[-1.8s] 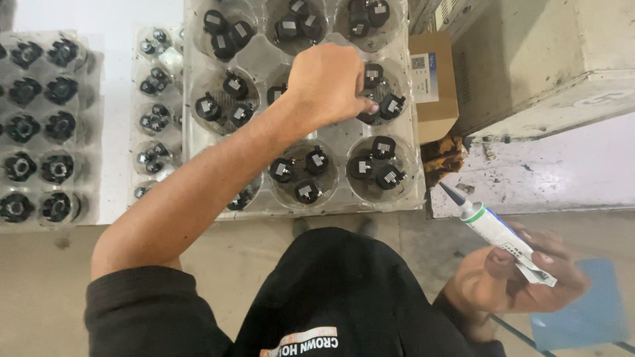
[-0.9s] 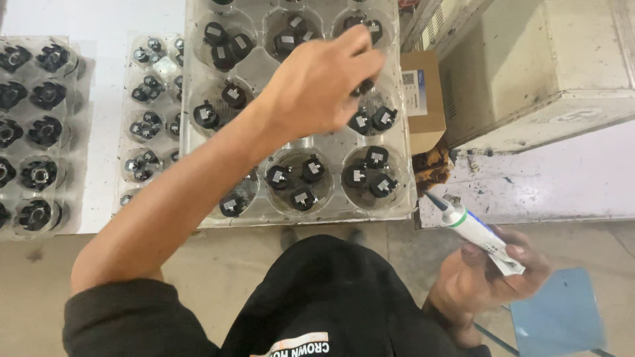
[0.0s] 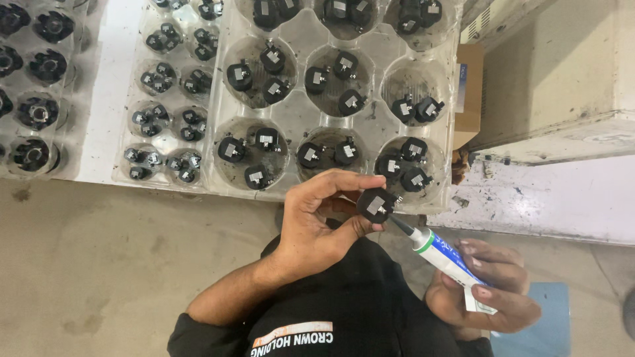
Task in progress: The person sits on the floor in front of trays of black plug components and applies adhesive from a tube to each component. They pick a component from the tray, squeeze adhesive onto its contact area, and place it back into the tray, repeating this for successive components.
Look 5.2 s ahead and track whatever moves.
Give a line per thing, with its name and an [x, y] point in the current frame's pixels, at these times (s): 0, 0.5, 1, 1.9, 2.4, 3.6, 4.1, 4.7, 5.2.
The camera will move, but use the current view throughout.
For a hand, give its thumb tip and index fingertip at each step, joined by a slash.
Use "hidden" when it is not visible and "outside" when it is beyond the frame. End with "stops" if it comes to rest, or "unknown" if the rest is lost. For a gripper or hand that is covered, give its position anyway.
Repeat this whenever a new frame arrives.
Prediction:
adhesive tube: [446, 260] [443, 260] [444, 260] [446, 252] [445, 250] [484, 251] [443, 244] [396, 247] [367, 255]
black plug component: [376, 205] [378, 204] [376, 201] [383, 212] [380, 211] [419, 74] stops
black plug component: hidden hidden hidden hidden hidden hidden outside [256, 139] [278, 200]
left hand: [375, 218]/[381, 181] [375, 220]/[384, 181] [375, 218]/[380, 179] [374, 228]/[385, 196] [365, 219]/[385, 199] [361, 16]/outside outside [267, 156]/[244, 108] [289, 210]/[291, 177]
right hand: [459, 263]/[490, 277] [437, 291]/[480, 282] [440, 291]/[484, 281] [456, 254]/[486, 273] [456, 254]/[488, 268] [492, 267]/[519, 276] [452, 259]/[479, 269] [395, 257]/[433, 270] [370, 260]/[403, 275]

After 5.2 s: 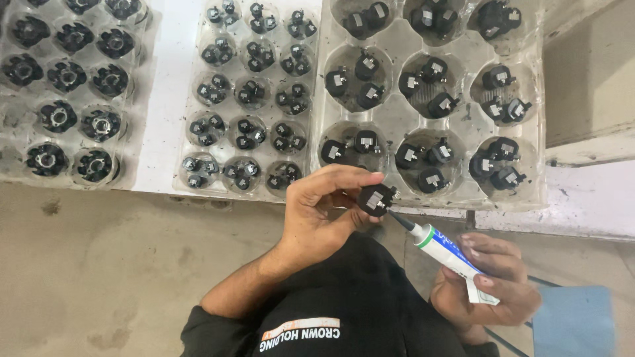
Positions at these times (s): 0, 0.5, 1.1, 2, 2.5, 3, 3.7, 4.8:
adhesive tube: [446, 254] [442, 255] [443, 253] [446, 248] [497, 269] [469, 244] [483, 243] [446, 253]
black plug component: [375, 199] [379, 201] [376, 198] [382, 207] [358, 119] outside hidden hidden
black plug component: [356, 23] [356, 23] [356, 23] [356, 23] [356, 23] [356, 23] [363, 14] [366, 200]
left hand: [368, 211]/[378, 178] [374, 219]/[383, 179] [378, 220]/[379, 181] [369, 222]/[386, 197] [350, 133]/[348, 101] [348, 6]/outside [364, 35]/[357, 4] [362, 211]/[371, 174]
right hand: [452, 259]/[488, 272] [432, 284]/[473, 277] [445, 266]/[484, 273] [456, 252]/[486, 263] [507, 274]/[542, 295] [474, 255]/[517, 265] [494, 256]/[528, 265] [447, 254]/[490, 266]

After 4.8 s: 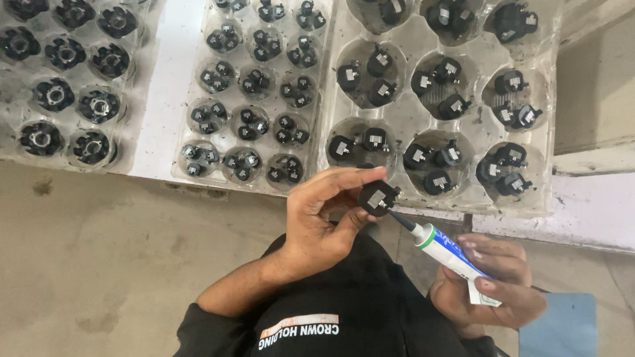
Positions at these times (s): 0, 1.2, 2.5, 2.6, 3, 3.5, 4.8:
adhesive tube: [449, 256] [454, 254] [485, 256] [491, 253] [519, 234] [537, 216] [514, 229]
black plug component: [377, 198] [381, 206] [382, 172] [378, 108] [338, 4] hidden hidden
black plug component: [392, 10] [392, 10] [392, 10] [392, 10] [392, 10] [374, 7] [478, 201]
left hand: [367, 209]/[379, 172] [382, 225]/[387, 186] [376, 188]/[385, 148] [370, 131]/[375, 88] [341, 19]/[318, 1] [328, 20]/outside [445, 212]/[443, 179]
right hand: [449, 257]/[492, 271] [464, 256]/[501, 274] [489, 256]/[526, 279] [500, 257]/[536, 279] [522, 240]/[555, 257] [540, 223]/[569, 229] [513, 234]/[555, 237]

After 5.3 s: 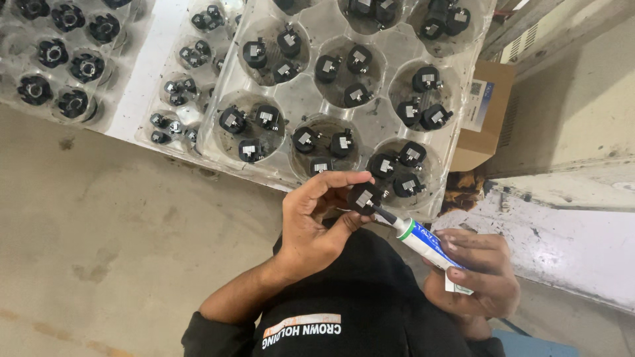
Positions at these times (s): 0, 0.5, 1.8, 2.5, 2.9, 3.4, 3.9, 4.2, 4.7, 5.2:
adhesive tube: [428, 247] [428, 250] [439, 247] [488, 238] [476, 260] [463, 268] [459, 263] [390, 231] [340, 214] [330, 214]
black plug component: [364, 198] [361, 200] [374, 216] outside outside [331, 3] stops
black plug component: hidden hidden hidden hidden hidden hidden hidden [272, 118] [273, 148] [270, 151]
left hand: [363, 212]/[366, 177] [364, 214]/[363, 179] [362, 228]/[377, 200] [313, 24]/outside [328, 29]/outside unknown
right hand: [422, 269]/[455, 263] [418, 275]/[458, 269] [439, 249]/[478, 261] [496, 240]/[531, 261] [482, 266]/[513, 290] [461, 279]/[491, 303] [450, 268]/[479, 294] [386, 231]/[427, 257] [338, 215]/[363, 229] [321, 228]/[345, 232]

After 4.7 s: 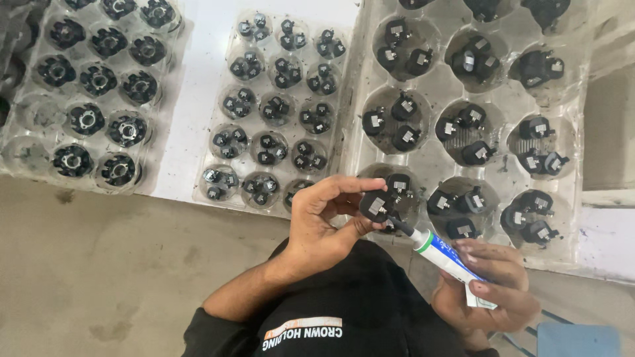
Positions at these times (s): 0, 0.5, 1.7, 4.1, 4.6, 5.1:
adhesive tube: [446, 259] [438, 260] [454, 263] [506, 281] [507, 273] [457, 263]
black plug component: [376, 205] [376, 209] [382, 221] hidden hidden hidden
black plug component: hidden hidden hidden hidden [402, 80] [384, 203]
left hand: [375, 220]/[380, 184] [375, 227]/[379, 186] [372, 236]/[383, 203] unknown
right hand: [442, 259]/[481, 273] [429, 274]/[464, 279] [459, 259]/[497, 277] [512, 290]/[549, 310] [504, 276]/[539, 299] [457, 269]/[499, 280]

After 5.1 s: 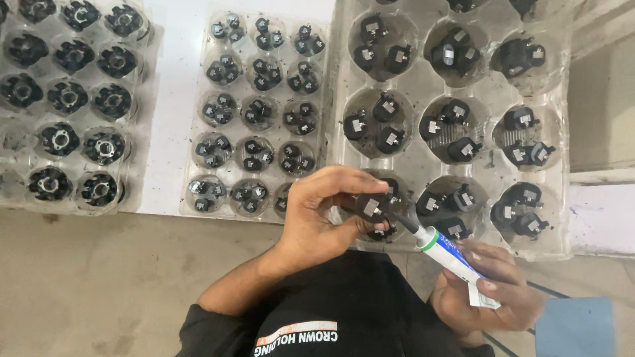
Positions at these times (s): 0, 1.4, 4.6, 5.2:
adhesive tube: [451, 259] [431, 264] [510, 297] [447, 273]
black plug component: hidden hidden outside [391, 208]
left hand: [373, 221]/[378, 188] [367, 224]/[370, 185] [394, 39]/[405, 2] [387, 220]/[398, 185]
right hand: [451, 265]/[493, 274] [417, 287]/[460, 287] [515, 304]/[541, 323] [452, 282]/[483, 294]

